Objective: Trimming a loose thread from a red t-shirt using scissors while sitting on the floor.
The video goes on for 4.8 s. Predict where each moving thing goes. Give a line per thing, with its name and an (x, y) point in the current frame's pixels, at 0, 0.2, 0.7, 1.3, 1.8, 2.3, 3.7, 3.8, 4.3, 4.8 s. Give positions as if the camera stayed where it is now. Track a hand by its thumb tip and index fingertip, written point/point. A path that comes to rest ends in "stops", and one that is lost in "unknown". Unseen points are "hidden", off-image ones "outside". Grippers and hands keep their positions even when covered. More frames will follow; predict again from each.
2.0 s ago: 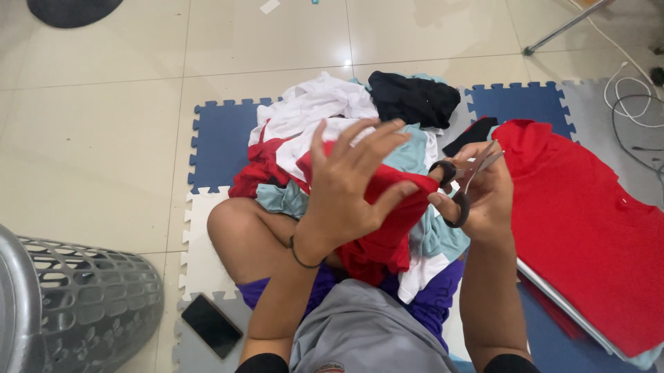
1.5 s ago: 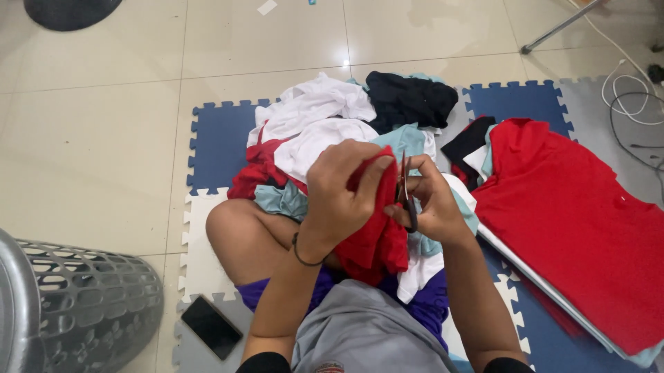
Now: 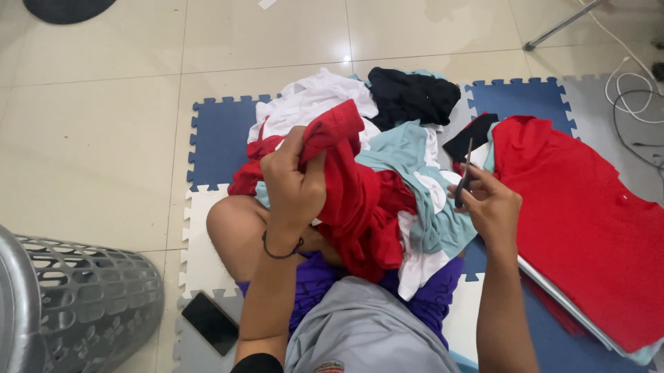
red t-shirt: (348, 192) (344, 192) (346, 193) (344, 167) (392, 178) (364, 183) (357, 178) (358, 180) (362, 186) (363, 183)
left hand: (320, 140)/(331, 144) (312, 134)/(323, 140) (314, 137)/(326, 144) (252, 124)/(202, 96) (402, 213)/(377, 194) (329, 151)/(335, 179) (361, 159)/(382, 176) (362, 157)/(383, 176) (364, 159)/(375, 162) (385, 177)/(384, 182)
right hand: (450, 189)/(463, 168) (455, 221)/(467, 209) (419, 210)/(425, 200) (409, 159)/(411, 138) (430, 139)/(422, 179) (406, 208)/(382, 157) (406, 168)/(405, 131) (395, 185)/(397, 130) (413, 167)/(409, 164) (409, 167)/(401, 175)

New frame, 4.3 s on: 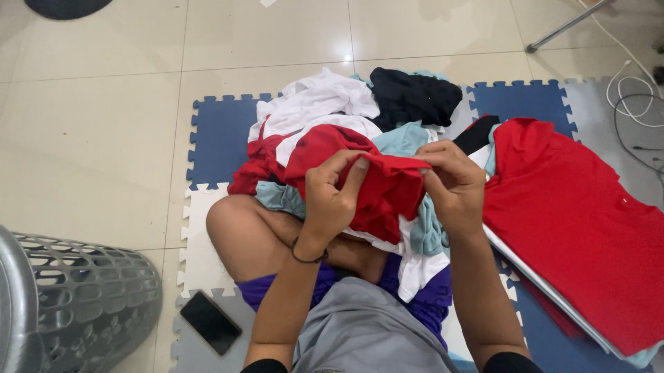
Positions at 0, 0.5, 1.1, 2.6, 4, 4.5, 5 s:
red t-shirt: (363, 184) (364, 181) (367, 183) (365, 173) (366, 173) (358, 169) (315, 158)
left hand: (366, 157)/(377, 161) (387, 176)/(386, 180) (353, 159)/(363, 171) (332, 153)/(331, 138) (353, 154)/(344, 132) (371, 168)/(370, 173) (277, 146)/(272, 140)
right hand: (415, 166)/(410, 163) (411, 166)/(402, 174) (427, 167)/(417, 172) (405, 182)/(407, 147) (413, 166)/(419, 158) (404, 160)/(426, 121) (406, 178)/(407, 169)

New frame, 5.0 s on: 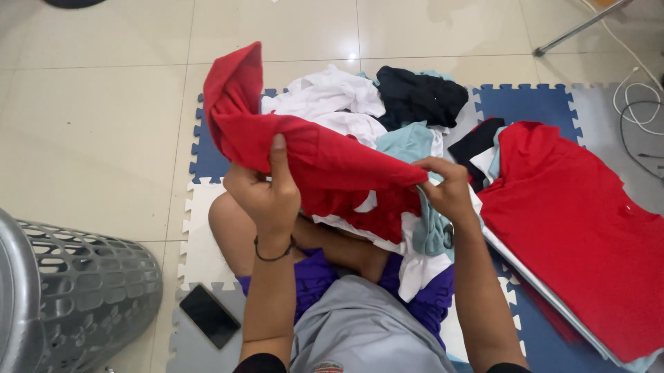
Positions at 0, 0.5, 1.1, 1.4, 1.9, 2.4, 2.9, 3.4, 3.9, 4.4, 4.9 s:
red t-shirt: (316, 155) (363, 187) (371, 192) (371, 192) (364, 193) (361, 188) (367, 183) (367, 183) (350, 176) (361, 173) (348, 183)
left hand: (278, 144)/(274, 137) (365, 170)/(348, 162) (381, 167)/(384, 163) (369, 161)/(379, 161) (347, 148)/(360, 152) (343, 148)/(330, 146) (339, 155)/(333, 142) (327, 158)/(333, 138) (406, 208)/(415, 184) (383, 164)/(390, 153) (351, 153)/(363, 142)
right hand: (407, 177)/(408, 167) (430, 181)/(429, 186) (429, 180)/(428, 195) (436, 176)/(431, 193) (418, 193)/(421, 159) (438, 177)/(439, 168) (469, 161)/(463, 164) (476, 155)/(463, 171) (432, 194)/(434, 205) (407, 177)/(412, 165) (465, 161)/(456, 166)

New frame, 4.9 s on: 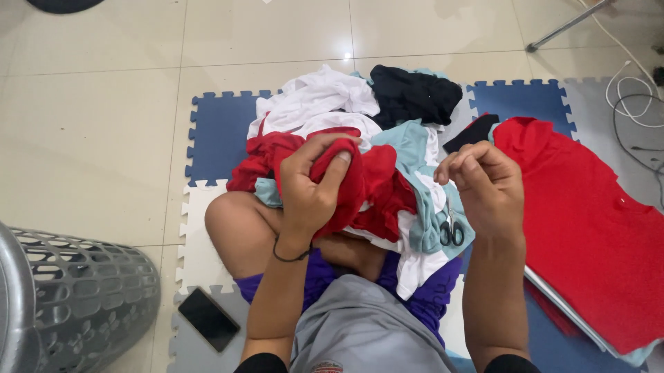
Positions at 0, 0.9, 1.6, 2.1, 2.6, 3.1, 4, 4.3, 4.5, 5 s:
red t-shirt: (344, 181) (365, 170) (379, 177) (378, 179) (378, 179) (370, 182) (368, 183) (367, 183) (368, 183) (361, 184)
left hand: (347, 151)/(360, 140) (346, 151)/(344, 139) (344, 146)/(340, 133) (340, 164)/(352, 148) (355, 176)/(371, 166) (390, 165)/(391, 179) (310, 130)/(327, 157) (314, 129)/(327, 160) (316, 131)/(330, 157) (408, 206)/(398, 188)
right hand: (461, 159)/(453, 164) (444, 153)/(459, 142) (478, 147)/(462, 171) (482, 145)/(461, 168) (471, 150)/(452, 170) (400, 175)/(406, 165) (442, 168)/(431, 185) (455, 167)/(440, 183) (454, 166)/(438, 182) (419, 179)/(415, 191)

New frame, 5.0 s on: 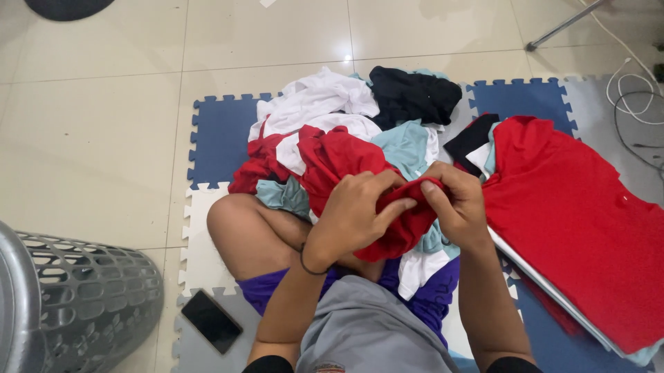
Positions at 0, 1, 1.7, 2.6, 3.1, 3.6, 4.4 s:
red t-shirt: (363, 186) (378, 192) (380, 198) (376, 195) (375, 187) (381, 176) (361, 188)
left hand: (410, 208)/(399, 190) (336, 139)/(339, 169) (363, 159)/(360, 163) (357, 149)/(357, 179) (360, 148)/(363, 159) (413, 210)/(386, 127) (375, 168)/(394, 165)
right hand: (421, 181)/(416, 194) (452, 174)/(434, 189) (452, 171)/(435, 187) (444, 197)/(442, 211) (443, 180)/(451, 170) (480, 146)/(485, 136) (409, 170)/(436, 108)

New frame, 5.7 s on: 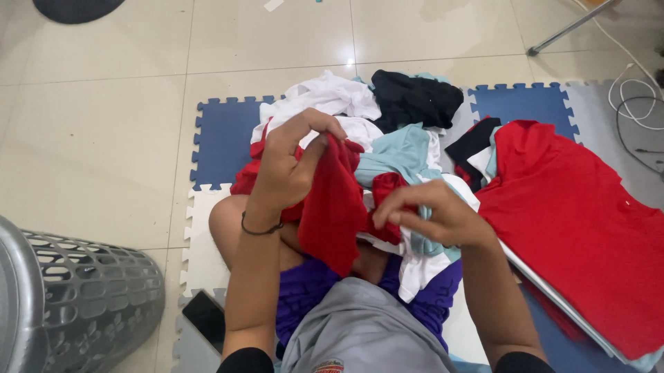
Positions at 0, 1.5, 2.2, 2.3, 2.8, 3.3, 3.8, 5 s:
red t-shirt: (330, 202) (427, 141) (363, 162) (358, 178) (352, 179) (353, 175) (348, 187) (358, 180)
left hand: (325, 131)/(343, 137) (316, 177)/(316, 162) (269, 109)/(263, 92) (281, 122)/(273, 108) (309, 177)/(278, 168) (282, 161)/(280, 158) (283, 135)/(267, 111) (296, 166)/(272, 168)
right hand: (390, 219)/(381, 217) (602, 8)/(598, 20) (494, 56)/(509, 59) (464, 86)/(479, 74) (417, 169)/(428, 169) (450, 146)/(451, 140) (423, 149)/(438, 126) (454, 137)/(463, 118)

